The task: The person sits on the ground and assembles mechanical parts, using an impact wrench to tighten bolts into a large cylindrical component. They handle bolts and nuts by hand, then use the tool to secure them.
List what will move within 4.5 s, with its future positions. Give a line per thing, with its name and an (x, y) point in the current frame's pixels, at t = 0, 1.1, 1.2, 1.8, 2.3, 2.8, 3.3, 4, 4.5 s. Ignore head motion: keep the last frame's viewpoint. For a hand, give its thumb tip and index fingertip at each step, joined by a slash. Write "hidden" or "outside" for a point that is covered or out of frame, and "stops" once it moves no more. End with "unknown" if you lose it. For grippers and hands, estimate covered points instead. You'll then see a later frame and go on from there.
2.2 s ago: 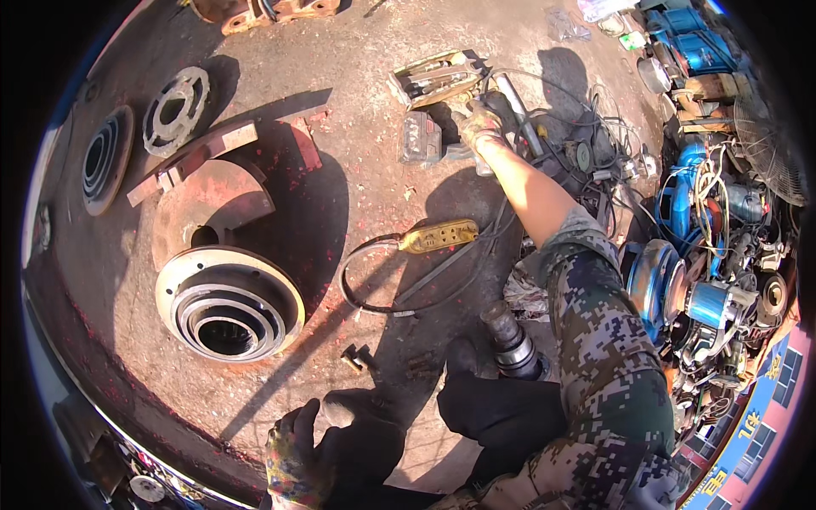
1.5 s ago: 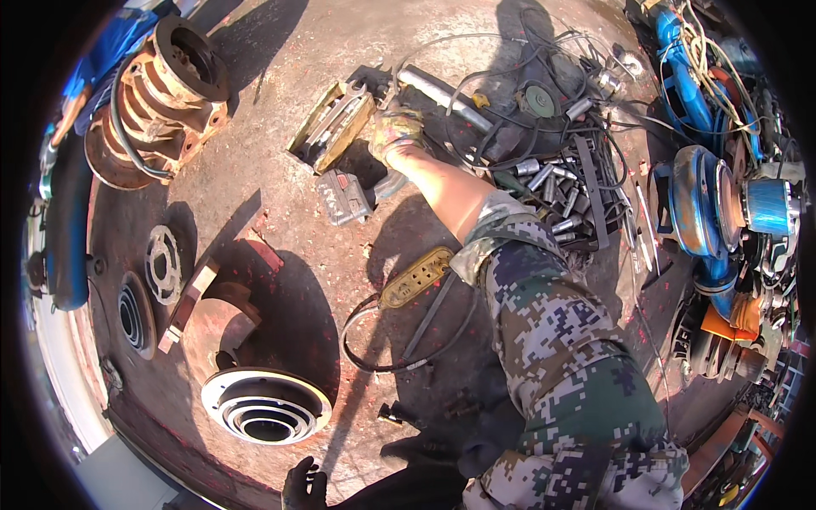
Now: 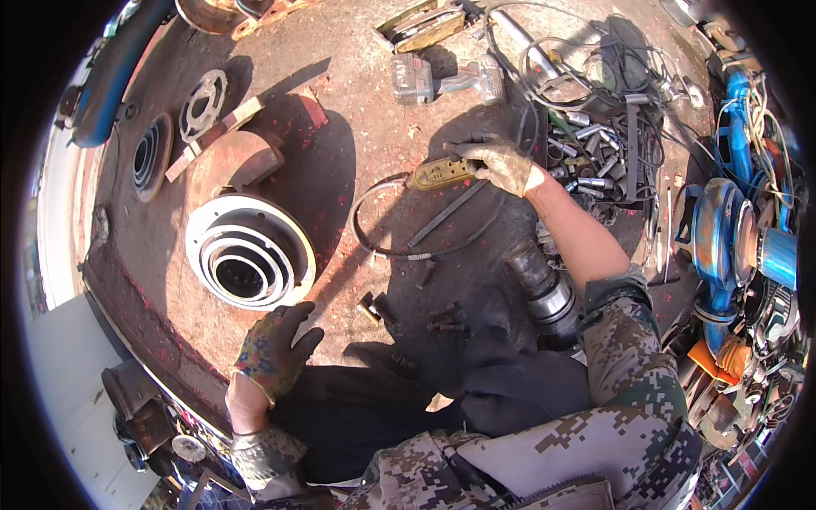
dark hex bolt: (384, 309) (384, 309) (384, 309) (389, 319) (364, 265) (291, 250) (321, 275) (315, 299) (292, 303)
rusty bolt with nut and washer: hidden hidden hidden hidden hidden (348, 242) (332, 245) (332, 274) (396, 265)
left hand: (318, 332)/(309, 306) (326, 353)/(318, 328) (325, 352)/(317, 325) (330, 357)/(319, 331) (329, 317)/(316, 291) (288, 250)/(303, 241) (314, 259)/(329, 264) (303, 273)/(323, 264) (301, 302)/(303, 263)
right hand: (466, 157)/(451, 137) (440, 290)/(429, 284) (427, 296)/(418, 290) (390, 312)/(386, 302) (373, 262)/(381, 251) (346, 276)/(332, 245) (356, 262)/(329, 237) (358, 282)/(329, 265) (408, 273)/(403, 264)

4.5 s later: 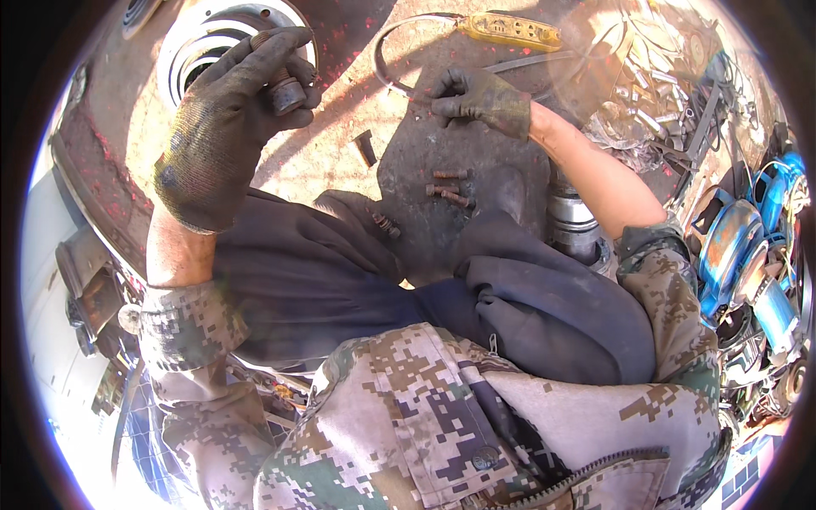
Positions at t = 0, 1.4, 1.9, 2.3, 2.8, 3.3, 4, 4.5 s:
dark hex bolt: (279, 79) (268, 45) outside outside outside outside outside outside
rusty bolt with nut and washer: (422, 98) (411, 97) (359, 47) (365, 40) (374, 44) (379, 39) (386, 44) (390, 43)
left hand: (292, 89)/(315, 33) (292, 65)/(308, 37) (342, 86)/(347, 45) (357, 73)/(356, 35) (366, 74)/(363, 36) (370, 70)/(371, 29) (374, 70)/(375, 24) (378, 76)/(371, 28)
right hand: (437, 110)/(429, 101) (416, 125)/(387, 73) (363, 101)/outside (365, 110)/(341, 8) (379, 105)/(355, 15) (379, 110)/(358, 10) (389, 101)/outside (390, 109)/(392, 42)

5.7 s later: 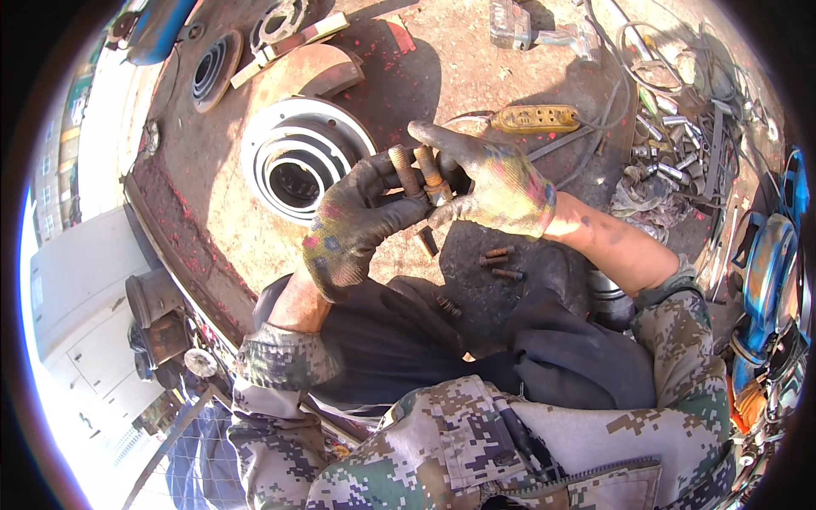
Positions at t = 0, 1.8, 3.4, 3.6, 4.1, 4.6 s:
dark hex bolt: (405, 172) hidden (388, 135) (386, 121) (386, 108) (413, 121)
rusty bolt with nut and washer: (432, 176) (503, 162) (570, 41) (558, 31) (571, 19) hidden
left hand: (426, 203)/(418, 161) (322, 155)/(370, 179) (335, 187)/(372, 207) (338, 202)/(363, 209) (340, 217)/(354, 222) (271, 229)/(304, 250)
right hand: (439, 220)/(410, 126) (503, 157)/(493, 163) (566, 49)/(566, 41) (557, 40)/(558, 30) (563, 20)/(565, 14) (546, 60)/(542, 58)

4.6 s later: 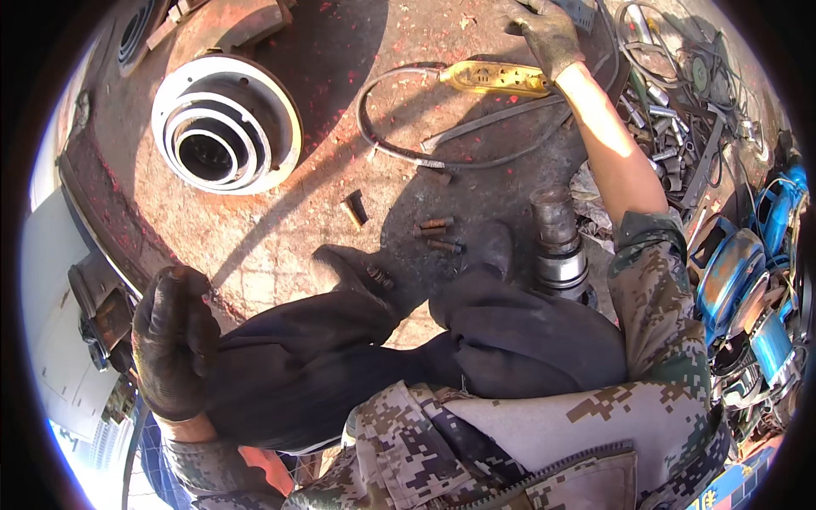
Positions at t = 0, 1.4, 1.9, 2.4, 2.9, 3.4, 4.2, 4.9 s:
dark hex bolt: (177, 277) (269, 311) (330, 262) (393, 215) stops
dark bolt with nut: (380, 277) (375, 268) (384, 253) (394, 237) (406, 219) stops
left hand: (155, 277)/(198, 284) (288, 297)/(297, 306) (320, 264)/(321, 255) (331, 228)/(333, 213) (359, 144)/(362, 82) (360, 148)/(357, 107) (368, 140)/(357, 106) (366, 138)/(362, 103)
right hand: (502, 10)/(497, 8) (394, 278)/(379, 272) (391, 235)/(391, 224) (423, 138)/(418, 126) outside outside outside outside

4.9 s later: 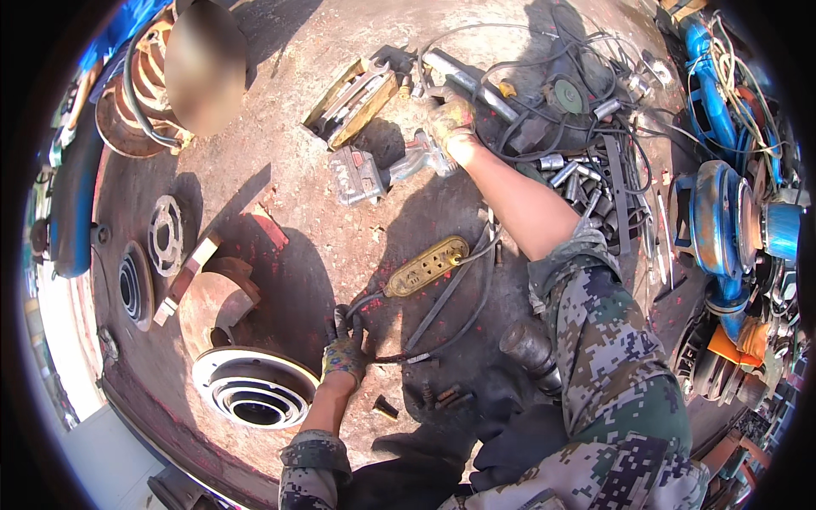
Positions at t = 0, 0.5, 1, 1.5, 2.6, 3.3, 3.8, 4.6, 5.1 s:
left hand: (372, 341)/(356, 313) (355, 390)/(350, 365) (388, 418)/(382, 405) (383, 411)/(391, 402) (381, 410)/(383, 418) (390, 416)/(389, 414) (389, 420)/(385, 399) (403, 423)/(398, 403) (402, 421)/(401, 404)
right hand: (423, 99)/(427, 95) (431, 274)/(424, 259) (464, 359)/(446, 354) (463, 366)/(455, 358) (451, 362)/(448, 358) (452, 359)/(449, 355) (453, 360)/(452, 356) (456, 363)/(451, 358) (473, 373)/(470, 366)

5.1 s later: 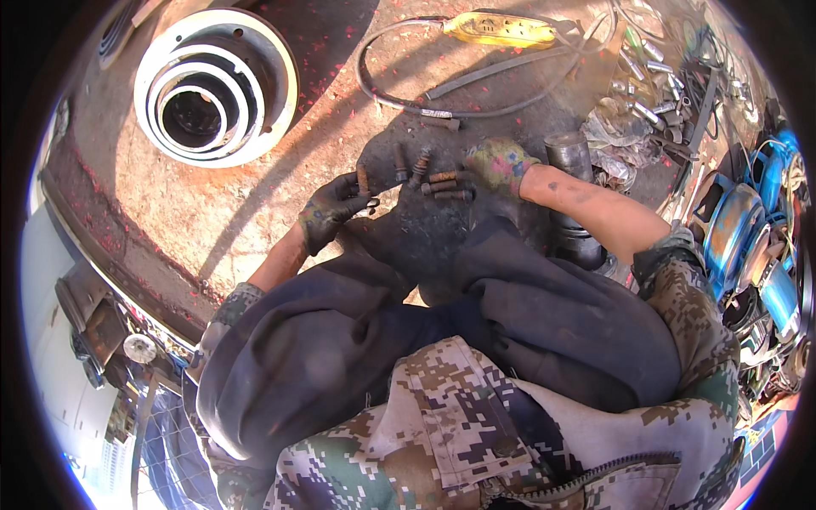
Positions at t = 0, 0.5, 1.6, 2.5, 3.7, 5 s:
rusty hex bolt: (363, 184) (366, 192) (374, 190) hidden (380, 173) (359, 138)
rusty hex bolt: (440, 186) (437, 187) (432, 181) (410, 220) (400, 167) (375, 135)
left hand: (371, 195)/(373, 180) (372, 209)/(370, 192) (383, 206)/(386, 193) (407, 228)/(403, 224) (401, 185)/(413, 168) (382, 157)/(388, 128)
right hand: (477, 176)/(474, 170) (463, 195)/(459, 190) (443, 193)/(435, 192) (429, 248)/(420, 235) (420, 182)/(422, 185) (398, 148)/(406, 148)

